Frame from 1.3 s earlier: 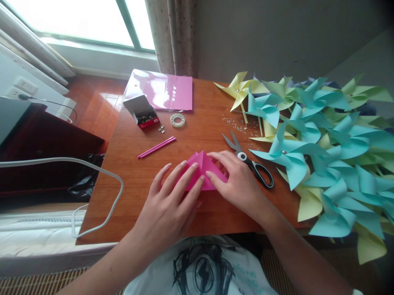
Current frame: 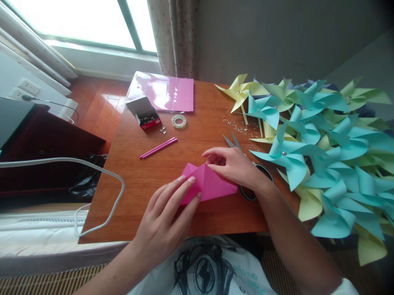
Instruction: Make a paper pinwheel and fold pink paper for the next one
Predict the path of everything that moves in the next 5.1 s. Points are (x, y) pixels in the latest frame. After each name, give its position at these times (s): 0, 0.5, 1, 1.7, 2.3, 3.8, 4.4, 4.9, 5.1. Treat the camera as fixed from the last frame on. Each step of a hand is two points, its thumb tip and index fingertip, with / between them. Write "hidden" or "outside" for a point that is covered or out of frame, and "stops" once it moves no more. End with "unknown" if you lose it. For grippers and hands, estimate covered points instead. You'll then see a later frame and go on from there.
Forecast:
pink paper square: (206, 184) (205, 190) (206, 191) (206, 190) (206, 188) (204, 210) (215, 217) stops
left hand: (185, 209)/(199, 199) (185, 220)/(200, 213) (187, 221)/(202, 214) (181, 213)/(194, 209) (185, 210)/(199, 201) (204, 193)/(204, 180) (209, 199)/(213, 197) (210, 200)/(212, 203) (209, 200)/(211, 203)
right hand: (209, 165)/(201, 159) (201, 176)/(197, 168) (200, 176)/(199, 174) (203, 176)/(209, 175) (205, 179)/(205, 170) (229, 217)/(225, 220) (218, 194)/(219, 190) (219, 194)/(218, 195) (220, 193)/(219, 198)

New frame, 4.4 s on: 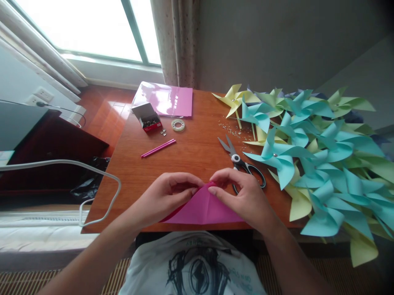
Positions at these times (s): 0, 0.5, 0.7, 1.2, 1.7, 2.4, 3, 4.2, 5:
pink paper square: (206, 207) (206, 207) (206, 209) (206, 210) (206, 211) (205, 211) (205, 209) (198, 178) (197, 177)
left hand: (201, 191)/(205, 190) (202, 192)/(204, 195) (201, 193)/(203, 196) (200, 193)/(203, 195) (203, 192)/(204, 196) (204, 192)/(204, 196) (202, 190)/(205, 196) (203, 193)/(201, 175) (201, 197)/(201, 178)
right hand: (209, 188)/(211, 184) (210, 187)/(209, 189) (211, 187)/(210, 191) (210, 188)/(210, 191) (211, 189)/(210, 193) (210, 189)/(210, 193) (208, 187)/(207, 191) (199, 159)/(198, 163) (197, 162)/(200, 165)

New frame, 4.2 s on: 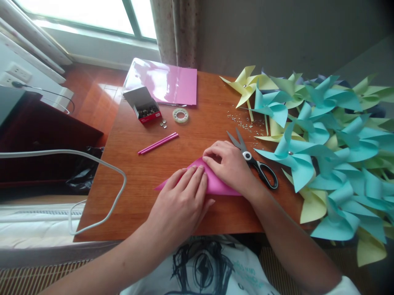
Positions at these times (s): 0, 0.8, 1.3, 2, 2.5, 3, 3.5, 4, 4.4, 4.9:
pink paper square: (205, 179) (204, 177) (200, 178) (200, 179) (202, 177) (202, 177) (202, 181) (203, 183) (202, 182) (198, 184)
left hand: (211, 197)/(208, 175) (209, 200)/(208, 178) (220, 224)/(210, 189) (223, 245)/(220, 194) (221, 237)/(218, 194) (220, 236)/(218, 194) (181, 243)/(171, 196) (190, 247)/(177, 202) (203, 243)/(201, 208) (191, 239)/(202, 222)
right hand: (205, 157)/(204, 161) (203, 160)/(206, 163) (202, 160)/(206, 162) (203, 159)/(206, 161) (229, 194)/(222, 177) (230, 214)/(222, 195) (231, 214)/(224, 195) (230, 201)/(224, 191) (225, 198)/(222, 183) (226, 197)/(219, 189)

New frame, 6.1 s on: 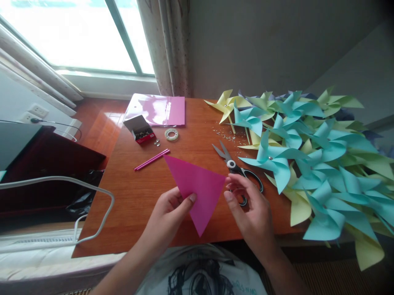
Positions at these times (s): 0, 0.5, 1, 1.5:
pink paper square: (198, 190) (211, 188) (222, 186) (226, 204)
left hand: (200, 193)/(204, 193) (204, 191)/(203, 193) (208, 192)/(208, 194) (215, 198)/(210, 200)
right hand: (226, 193)/(227, 178) (235, 185)/(234, 185) (244, 200)/(245, 189) (231, 189)/(230, 177)

